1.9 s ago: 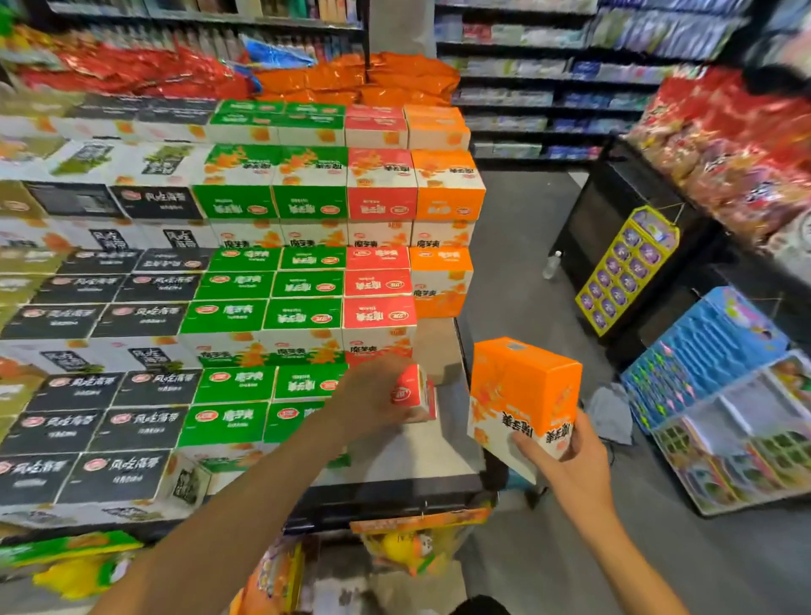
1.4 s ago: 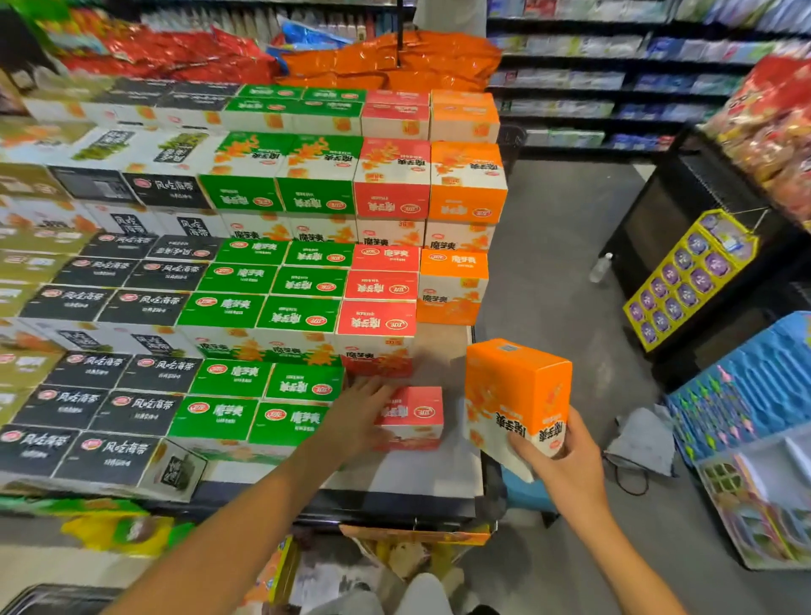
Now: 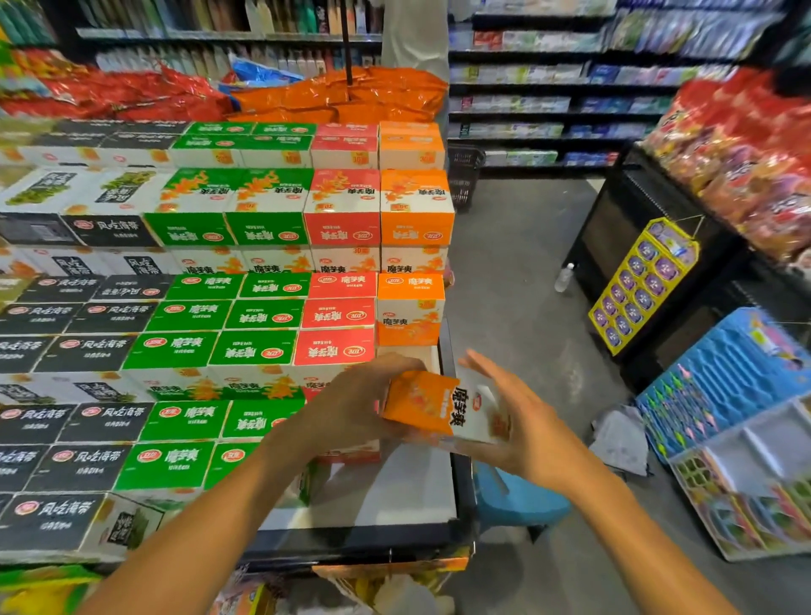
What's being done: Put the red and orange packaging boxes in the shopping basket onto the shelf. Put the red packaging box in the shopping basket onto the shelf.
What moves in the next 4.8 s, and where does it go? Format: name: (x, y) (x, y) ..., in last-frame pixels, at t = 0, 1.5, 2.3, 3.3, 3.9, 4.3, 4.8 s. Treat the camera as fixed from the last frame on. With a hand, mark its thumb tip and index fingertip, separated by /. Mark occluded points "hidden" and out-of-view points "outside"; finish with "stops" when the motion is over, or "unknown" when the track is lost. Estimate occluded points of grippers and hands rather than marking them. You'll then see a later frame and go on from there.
orange snack box: (444, 406) (418, 343) (416, 336) stops
left hand: (423, 432)/(430, 372) (347, 437)/(350, 414) (351, 433)/(351, 414) outside outside outside outside
right hand: (455, 448)/(471, 351) (417, 351)/(417, 340) (445, 410)/(438, 396) outside outside outside outside

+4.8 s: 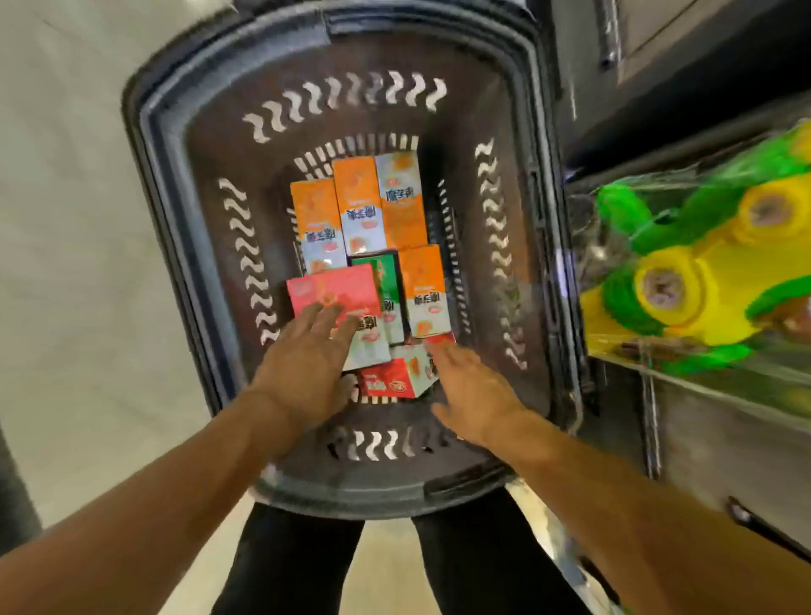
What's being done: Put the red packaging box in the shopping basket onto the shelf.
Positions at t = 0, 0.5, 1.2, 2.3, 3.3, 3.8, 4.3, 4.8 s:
left hand: (355, 370)/(354, 304) (337, 380)/(351, 320) (370, 331)/(398, 313) unknown
right hand: (433, 402)/(428, 336) (429, 396)/(405, 351) (435, 388)/(412, 341) unknown

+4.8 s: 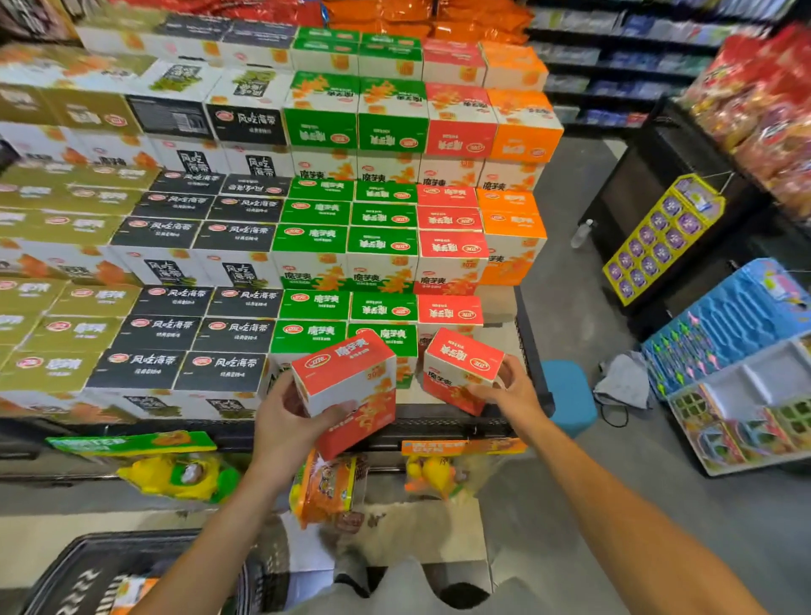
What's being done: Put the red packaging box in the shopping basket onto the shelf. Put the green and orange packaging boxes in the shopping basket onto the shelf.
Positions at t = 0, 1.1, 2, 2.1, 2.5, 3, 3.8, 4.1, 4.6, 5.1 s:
red snack box: (347, 391) (387, 376) (461, 386) (461, 385) (452, 384) stops
red snack box: (461, 370) (453, 342) stops
left hand: (353, 408)/(325, 373) (394, 393)/(366, 356) (440, 392)/(413, 370) (438, 384)/(416, 371) (433, 383)/(432, 371) (408, 430)/(391, 403) outside outside outside outside
right hand: (467, 390)/(486, 360) (484, 361)/(506, 334) (471, 411)/(500, 365) (469, 408)/(500, 358) (459, 403)/(472, 358) (515, 373)/(509, 339) outside outside outside/(121, 597) outside/(188, 598)

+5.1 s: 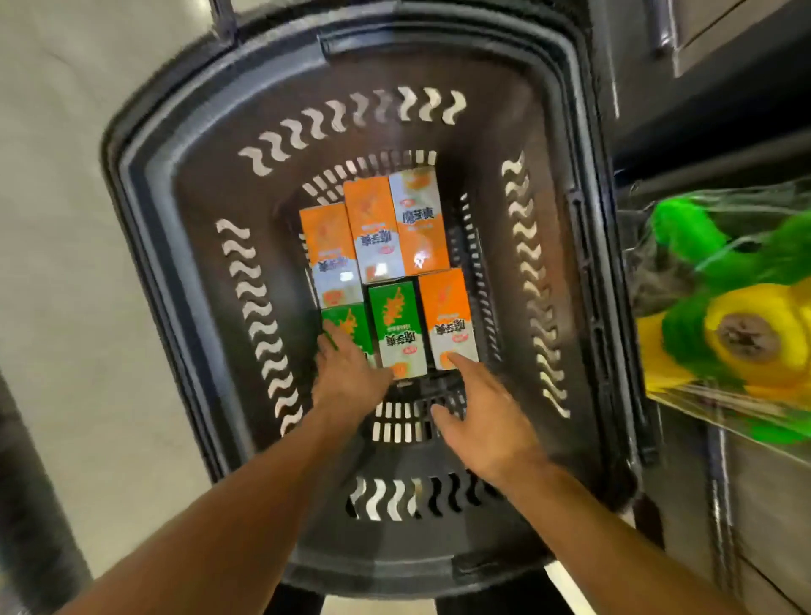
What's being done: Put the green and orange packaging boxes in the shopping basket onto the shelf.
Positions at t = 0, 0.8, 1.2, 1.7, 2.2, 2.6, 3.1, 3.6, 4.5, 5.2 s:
green snack box: (348, 332) (347, 344) (348, 339) (306, 356) hidden hidden hidden hidden hidden hidden
orange snack box: (447, 317) (447, 311) (448, 309) (498, 331) hidden hidden hidden hidden hidden hidden
left hand: (390, 373)/(323, 320) (388, 350)/(337, 323) (383, 349)/(336, 319) (371, 399)/(273, 325) unknown
right hand: (435, 400)/(451, 344) (431, 353)/(475, 291) (427, 349)/(464, 301) (459, 405)/(536, 316) unknown

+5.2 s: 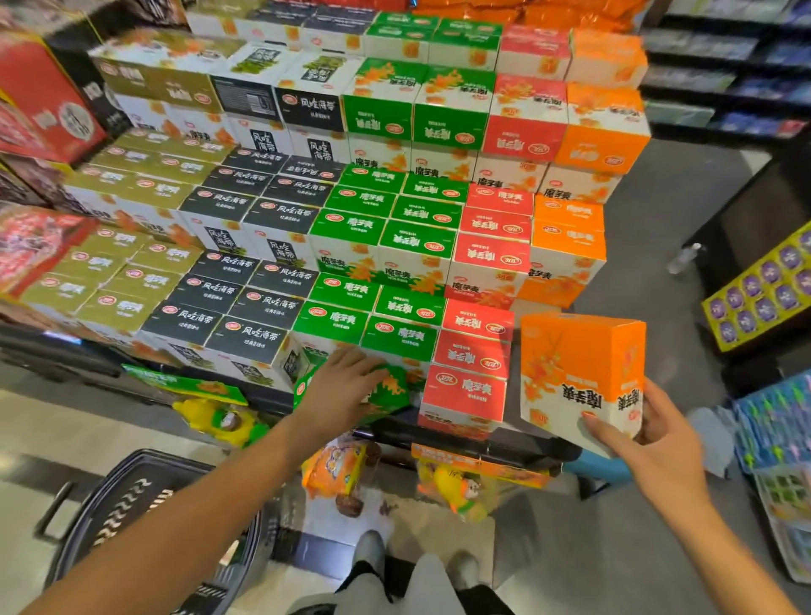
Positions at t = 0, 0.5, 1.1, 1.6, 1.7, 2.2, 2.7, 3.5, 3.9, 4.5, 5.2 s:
green snack box: (367, 387) (336, 378) (352, 380) (349, 377) (361, 382) (383, 379) (390, 379) stops
orange snack box: (582, 380) (565, 387) (563, 382) (564, 375) (564, 375) (566, 374) (549, 331) (504, 293) (553, 326) (577, 291) (560, 282)
left hand: (368, 422)/(383, 378) (357, 399)/(280, 374) (352, 366)/(313, 366) (385, 391)/(336, 368) (394, 406)/(351, 370) (419, 404)/(345, 360) (448, 320)/(405, 243) (458, 330)/(455, 274) (504, 357)/(506, 293) (491, 336)/(492, 317) (484, 331)/(487, 317)
right hand: (588, 428)/(614, 376) (568, 434)/(592, 386) (568, 429)/(594, 379) (568, 421)/(593, 372) (567, 420)/(592, 371) (567, 419)/(594, 371) (561, 384)/(585, 318) (570, 375)/(637, 288) (563, 357)/(607, 328) (576, 308)/(611, 273) (556, 303)/(595, 265)

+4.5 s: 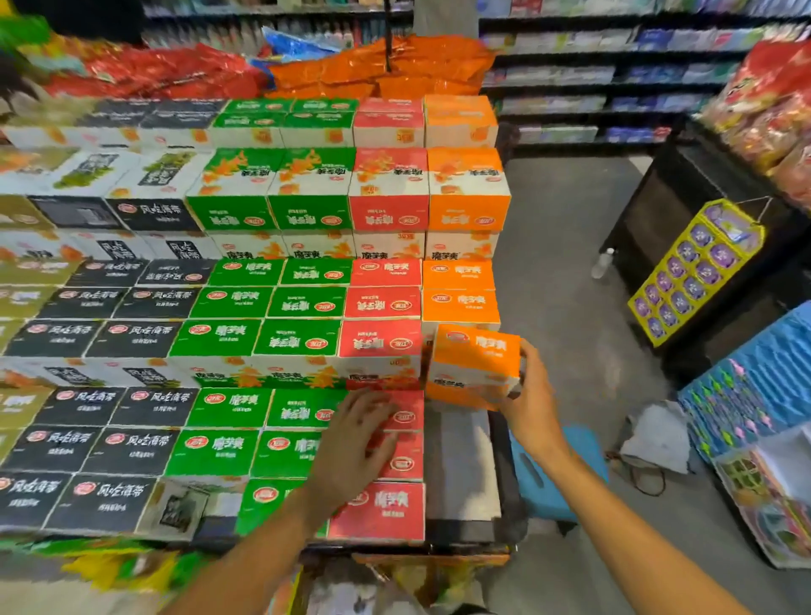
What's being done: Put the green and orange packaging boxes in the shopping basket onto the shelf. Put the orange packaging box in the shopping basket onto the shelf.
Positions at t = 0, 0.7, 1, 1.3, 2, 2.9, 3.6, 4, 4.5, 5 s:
orange snack box: (474, 366) (461, 351) (463, 356) (464, 367) hidden hidden hidden hidden hidden hidden
left hand: (396, 432)/(395, 408) (391, 424)/(393, 405) (385, 424)/(391, 408) (324, 474)/(327, 440) outside outside outside outside outside outside
right hand: (475, 386)/(503, 341) (460, 377)/(493, 326) (461, 382)/(492, 330) (489, 416)/(527, 360) outside outside outside outside outside outside

